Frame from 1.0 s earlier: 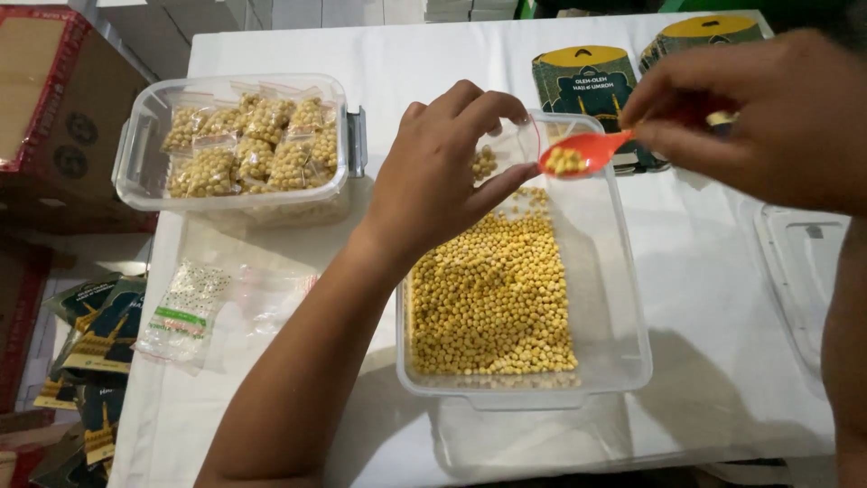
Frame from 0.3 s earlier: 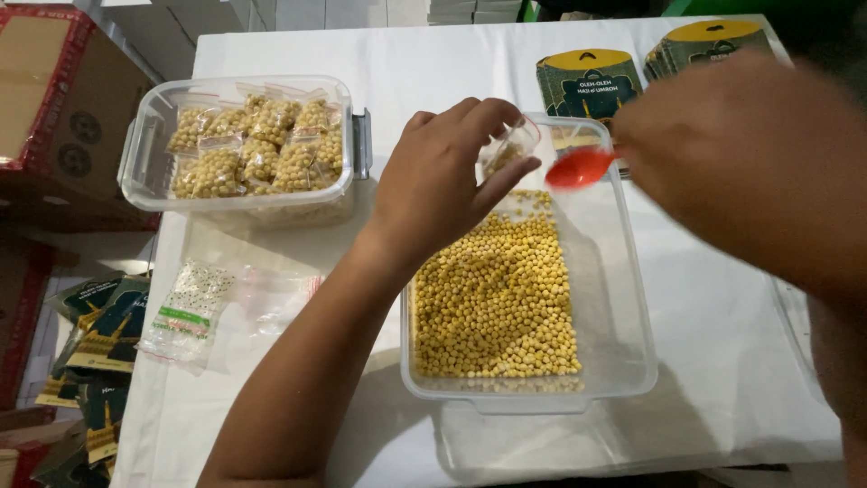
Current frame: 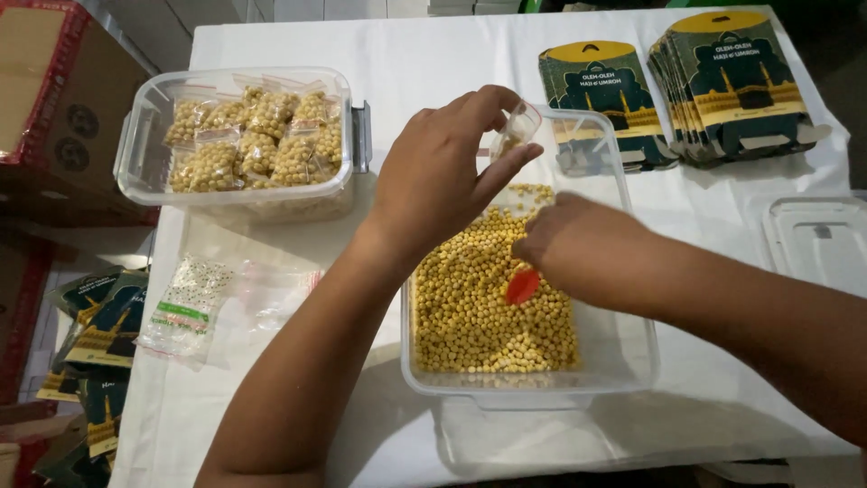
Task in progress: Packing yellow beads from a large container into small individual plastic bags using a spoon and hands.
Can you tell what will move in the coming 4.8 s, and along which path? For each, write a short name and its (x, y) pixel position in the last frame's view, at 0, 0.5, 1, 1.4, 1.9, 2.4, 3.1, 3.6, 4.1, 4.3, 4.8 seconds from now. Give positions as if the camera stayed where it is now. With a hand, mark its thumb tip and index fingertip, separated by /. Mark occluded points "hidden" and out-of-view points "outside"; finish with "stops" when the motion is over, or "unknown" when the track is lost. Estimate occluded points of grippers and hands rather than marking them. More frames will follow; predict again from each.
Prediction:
red plastic spoon: (527, 279) (511, 293) (585, 196) (624, 118) (612, 119) (629, 114) (538, 238) (510, 332) (548, 213) (604, 146) (614, 86)
small clear zip bag: (515, 133) (510, 106) (504, 135) (512, 148) (515, 147) (520, 154) (521, 138) (518, 122) (504, 134) (508, 136) (510, 139)
left hand: (539, 148)/(517, 112) (532, 124)/(508, 87) (542, 150)/(525, 110) (550, 174)/(533, 126) (550, 165)/(533, 117) (555, 171)/(536, 133) (538, 153)/(521, 123) (535, 142)/(516, 102) (538, 147)/(519, 108) (544, 154)/(521, 113) (543, 154)/(517, 115)
right hand: (558, 272)/(539, 264) (525, 281)/(526, 290) (618, 185)/(608, 183) (655, 109)/(660, 100) (647, 105)/(652, 103) (661, 92)/(672, 94) (570, 224)/(562, 231) (531, 306)/(534, 318) (576, 203)/(571, 207) (636, 134)/(635, 130) (648, 63)/(700, 105)

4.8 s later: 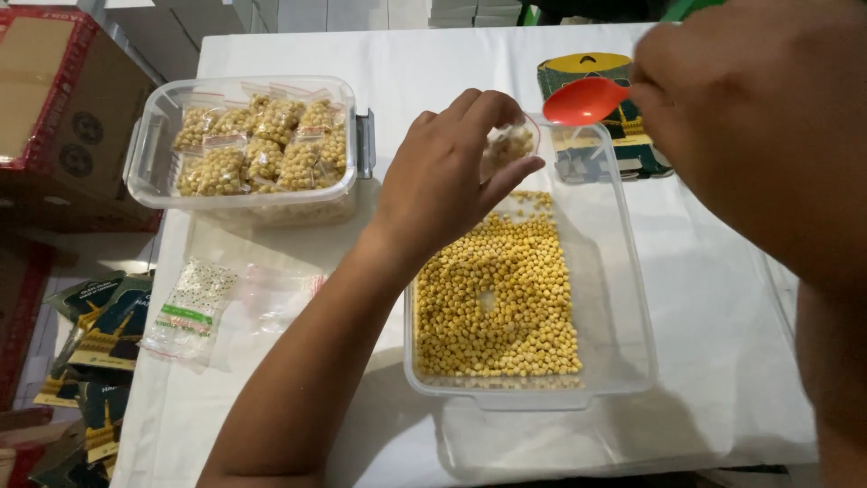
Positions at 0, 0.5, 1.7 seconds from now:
red plastic spoon: (607, 96) (507, 276) (507, 276)
left hand: (541, 161)/(516, 123) (545, 166)/(493, 134) (520, 133)/(511, 139)
right hand: (639, 75)/(688, 115) (562, 132)/(551, 136) (527, 135)/(531, 138)

